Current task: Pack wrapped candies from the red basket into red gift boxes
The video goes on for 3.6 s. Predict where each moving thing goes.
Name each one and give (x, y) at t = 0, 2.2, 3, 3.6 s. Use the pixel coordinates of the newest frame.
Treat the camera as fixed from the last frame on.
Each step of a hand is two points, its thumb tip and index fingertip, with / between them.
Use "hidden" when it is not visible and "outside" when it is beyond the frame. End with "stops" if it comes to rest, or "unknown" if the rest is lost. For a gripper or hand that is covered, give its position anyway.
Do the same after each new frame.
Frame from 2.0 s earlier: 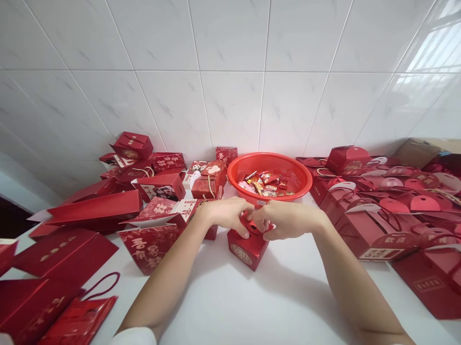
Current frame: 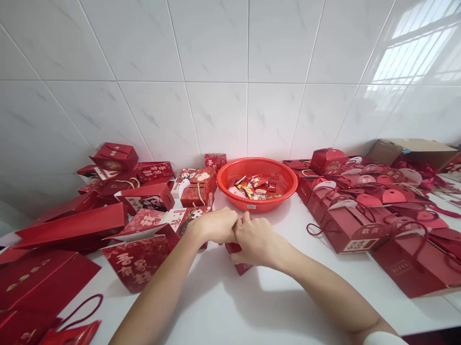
red floral gift box with gold characters: (138, 261) (138, 261) (138, 261) (153, 271)
left hand: (232, 243)/(227, 242) (228, 208)/(234, 199) (180, 230)/(185, 217) (176, 222)/(185, 215)
right hand: (229, 263)/(238, 234) (331, 181)/(325, 175) (226, 310)/(224, 317) (228, 308)/(226, 315)

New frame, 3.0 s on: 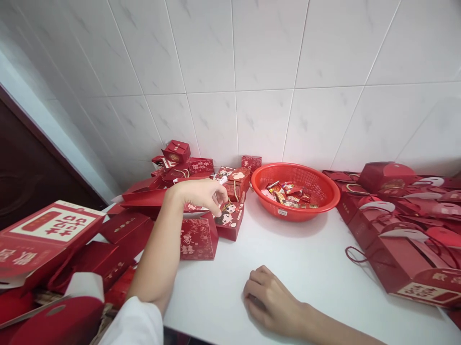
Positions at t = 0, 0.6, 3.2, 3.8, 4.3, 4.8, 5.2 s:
red gift box with cord handle and white lining: (176, 152) (176, 152) hidden (294, 205) (297, 237) (283, 247) (282, 246)
red floral gift box with gold characters: (194, 237) (199, 243) (227, 159) (211, 170) stops
right hand: (249, 300)/(246, 305) (250, 298)/(248, 304) (239, 166)/(242, 166) (316, 173)/(308, 174) (294, 235)/(297, 208) (308, 229)/(294, 222) (314, 228)/(299, 229)

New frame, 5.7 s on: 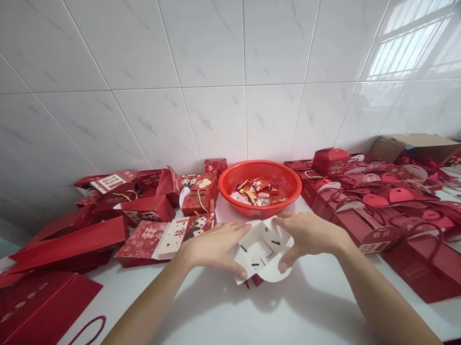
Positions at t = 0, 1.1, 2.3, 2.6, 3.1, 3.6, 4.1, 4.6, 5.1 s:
red and gold snack packet: hidden hidden (263, 174) (272, 174) (274, 174) (276, 177) (274, 178) (279, 177) (281, 177)
dark red snack packet: hidden hidden hidden hidden hidden (254, 169) (263, 173) (282, 167) (280, 166)
left hand: (246, 279)/(256, 228) (252, 201)/(256, 196) (267, 181)/(263, 181) (254, 178)/(256, 176) (248, 203)/(253, 198) (259, 169)/(260, 162) (262, 174)/(267, 172) (264, 200)/(265, 194) (254, 183)/(260, 174)
right hand: (280, 267)/(280, 239) (274, 166)/(275, 167) (265, 179)/(267, 177) (272, 174)/(273, 175) (273, 173)/(273, 172) (273, 175)/(274, 172) (270, 174)/(272, 173) (278, 167)/(282, 166) (279, 167)/(280, 167)

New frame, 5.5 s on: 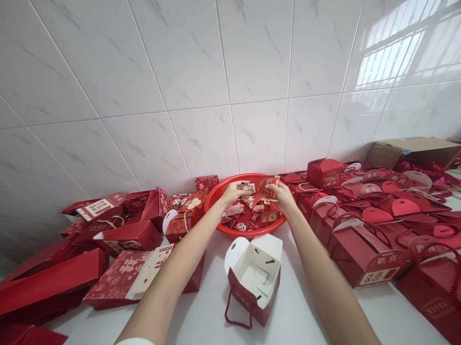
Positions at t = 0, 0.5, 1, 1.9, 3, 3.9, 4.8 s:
red and gold snack packet: (270, 193) (268, 184) (273, 186) (271, 192) (269, 187) (270, 191) (259, 206)
dark red snack packet: (267, 185) (256, 183) (254, 204) (266, 243) (275, 282) stops
white and red patterned candy packet: (247, 188) (243, 188) (243, 223) (231, 217) (229, 206) (235, 212) (246, 286)
left hand: (255, 193)/(251, 187) (254, 191)/(249, 184) (256, 233)/(256, 212) (233, 210)/(247, 204) (226, 214)/(218, 185) (231, 217)/(226, 193) (230, 306)/(241, 255)
right hand: (265, 185)/(266, 184) (260, 185)/(260, 181) (260, 204)/(258, 196) (251, 211)/(254, 210) (240, 214)/(246, 198) (247, 212)/(250, 205) (250, 212)/(247, 210)

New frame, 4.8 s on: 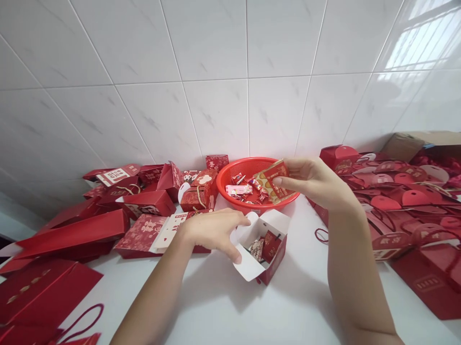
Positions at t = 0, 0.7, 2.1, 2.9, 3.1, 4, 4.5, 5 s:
red gift box with cord handle and white lining: (263, 249) hidden (274, 255) stops
red and gold snack packet: (273, 182) (265, 255) stops
right hand: (271, 181)/(267, 181) (267, 217)/(262, 220) (302, 158)/(300, 164) stops

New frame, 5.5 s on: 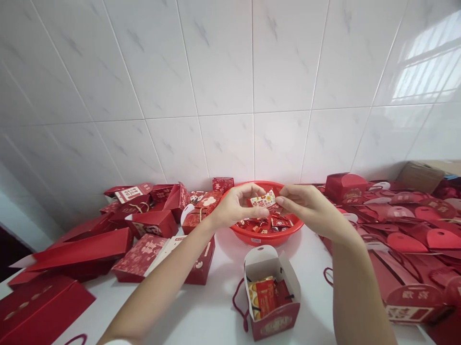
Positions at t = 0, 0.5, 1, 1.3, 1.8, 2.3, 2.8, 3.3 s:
left hand: (270, 213)/(264, 199) (260, 204)/(261, 212) (258, 203)/(257, 199) (253, 218)/(255, 214) (253, 283)/(262, 261) (251, 282)/(261, 237) (266, 295)/(271, 282) (267, 309)/(274, 282)
right hand: (274, 197)/(284, 210) (272, 198)/(279, 210) (271, 199)/(277, 210) (276, 198)/(276, 201) (272, 274)/(268, 255) (283, 340)/(274, 305) (275, 277)/(277, 262) (267, 279)/(272, 263)

